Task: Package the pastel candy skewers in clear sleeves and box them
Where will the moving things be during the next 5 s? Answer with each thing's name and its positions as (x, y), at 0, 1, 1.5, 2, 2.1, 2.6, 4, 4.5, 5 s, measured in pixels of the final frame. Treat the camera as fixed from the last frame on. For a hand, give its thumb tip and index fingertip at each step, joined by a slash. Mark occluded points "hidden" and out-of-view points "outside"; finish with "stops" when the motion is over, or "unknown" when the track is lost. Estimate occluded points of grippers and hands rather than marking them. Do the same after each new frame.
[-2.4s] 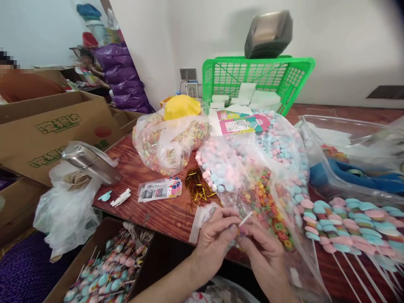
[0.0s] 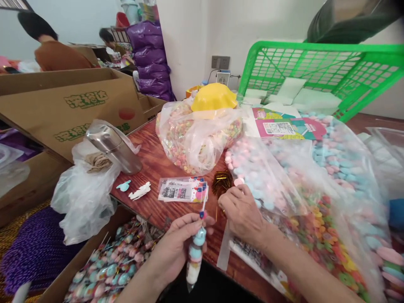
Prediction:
sleeved pastel candy skewer with white tip: (196, 251) (298, 268) (296, 279) (286, 281) (283, 282) outside (315, 243) (339, 301) outside
gold twist tie: (217, 212) (305, 247) (293, 245) (300, 257) (300, 262) outside hidden (313, 289) (272, 288)
left hand: (207, 223)/(206, 224) (323, 262)/(323, 273) (321, 255)/(307, 261) (304, 262)/(296, 259) (307, 264)/(300, 267) outside (324, 247)/(321, 271) (302, 252)/(311, 245) (274, 236)/(271, 213)
right hand: (223, 206)/(222, 212) (318, 251)/(311, 265) (333, 272)/(306, 255) (306, 271)/(315, 249) (302, 271)/(302, 262) outside (333, 247)/(325, 254) (324, 288)/(311, 292) (286, 291)/(278, 300)

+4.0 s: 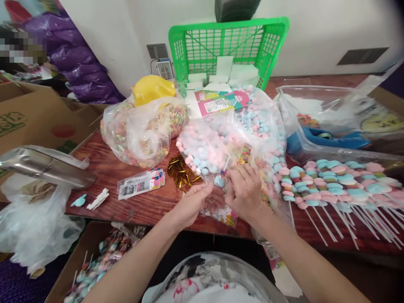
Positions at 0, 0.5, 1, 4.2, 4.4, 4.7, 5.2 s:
sleeved pastel candy skewer with white tip: (218, 183) (215, 209) (190, 260) hidden hidden hidden hidden
pastel candy skewer with pink tip: hidden hidden hidden hidden (284, 215) (245, 206) (247, 211)
gold twist tie: hidden (201, 209) (188, 222) hidden hidden hidden hidden
left hand: (216, 183)/(223, 199) (183, 190)/(203, 185) (170, 188)/(174, 175) (214, 203)/(213, 209) stops
right hand: (228, 182)/(226, 188) (213, 206)/(208, 212) (195, 219)/(194, 227) unknown

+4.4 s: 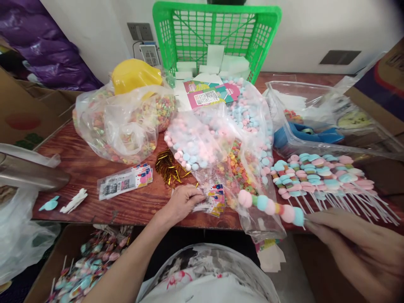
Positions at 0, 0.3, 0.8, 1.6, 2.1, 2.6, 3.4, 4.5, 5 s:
pastel candy skewer with pink tip: (271, 207) (235, 200) (237, 204) (207, 182) (211, 183) (249, 210) (245, 203) (250, 208) (250, 215)
left hand: (205, 197)/(206, 204) (204, 197)/(205, 203) (204, 200)/(205, 205) (206, 199)/(205, 203) (207, 203)/(202, 207) (207, 201)/(203, 206) (211, 203)/(208, 211) stops
right hand: (305, 224)/(297, 220) (266, 213)/(259, 210) (270, 222)/(258, 218) (226, 201)/(221, 206) (227, 203)/(223, 206) (278, 229)/(274, 226) (258, 220)/(250, 214) (281, 224)/(274, 222) (291, 234)/(278, 227)

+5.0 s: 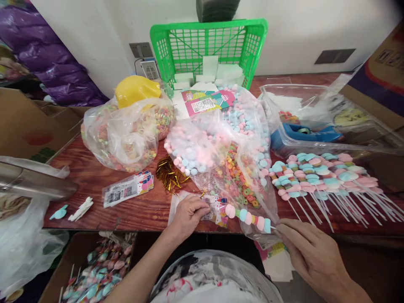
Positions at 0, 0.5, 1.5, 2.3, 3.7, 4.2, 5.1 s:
pastel candy skewer with pink tip: (248, 218) (248, 215) (256, 225) (248, 219) (225, 216) (213, 236) (197, 231)
clear printed candy sleeve: (208, 209) (210, 209) (210, 208) (211, 210) (207, 218) (211, 236) (197, 231)
left hand: (210, 208)/(210, 214) (211, 208)/(210, 214) (210, 205)/(207, 216) (211, 209)/(209, 217) (225, 245)/(224, 209) (229, 241)/(235, 200) (206, 211)/(210, 212)
right hand: (289, 236)/(276, 229) (288, 236)/(275, 228) (299, 245)/(288, 238) (292, 234)/(273, 230) (264, 222)/(248, 220) (230, 230)/(226, 234) (220, 194)/(215, 181)

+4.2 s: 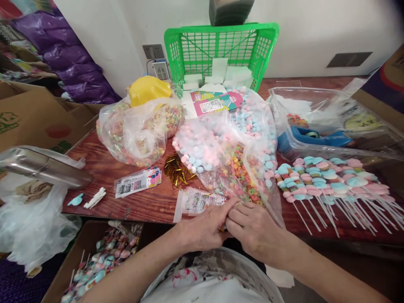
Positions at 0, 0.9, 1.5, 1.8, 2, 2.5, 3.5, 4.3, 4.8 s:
pastel candy skewer with pink tip: (218, 229) (203, 224) (204, 227) (197, 230) (190, 238) (183, 235) (171, 230) (192, 236) (208, 233)
clear printed candy sleeve: (216, 229) (203, 224) (204, 225) (197, 230) (190, 238) (183, 235) (171, 230) (192, 236) (208, 233)
left hand: (233, 236)/(240, 197) (212, 205)/(215, 207) (212, 205)/(212, 218) (208, 208)/(208, 213) (206, 223)/(206, 230) (200, 227)/(203, 231) (179, 209)/(182, 216) (204, 213)/(205, 216) (216, 210)/(216, 215)
right hand: (234, 224)/(230, 229) (227, 190)/(222, 178) (216, 201)/(207, 202) (218, 200)/(205, 195) (221, 212)/(202, 210) (209, 213)/(209, 222) (210, 191)/(209, 195) (217, 217)/(211, 220) (232, 220)/(215, 210)

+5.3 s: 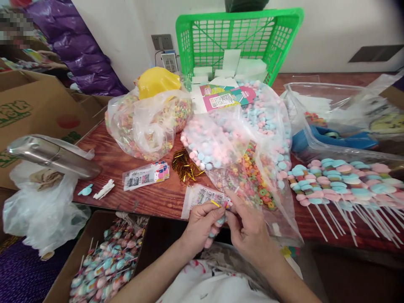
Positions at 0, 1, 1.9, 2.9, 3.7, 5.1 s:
pastel candy skewer with pink tip: (214, 230) (210, 261) (234, 173) hidden hidden hidden
clear printed candy sleeve: (214, 230) (210, 261) (234, 173) hidden hidden hidden
gold twist tie: (217, 204) (235, 246) (246, 160) hidden hidden hidden
left hand: (225, 208)/(222, 218) (241, 257)/(233, 260) (240, 199)/(253, 188) (151, 248)/(155, 243) (209, 212)/(226, 204) (216, 203)/(219, 203)
right hand: (232, 212)/(225, 189) (253, 260)/(241, 263) (249, 170)/(247, 178) (214, 236)/(211, 245) (382, 198)/(379, 194) (330, 216)/(330, 213)

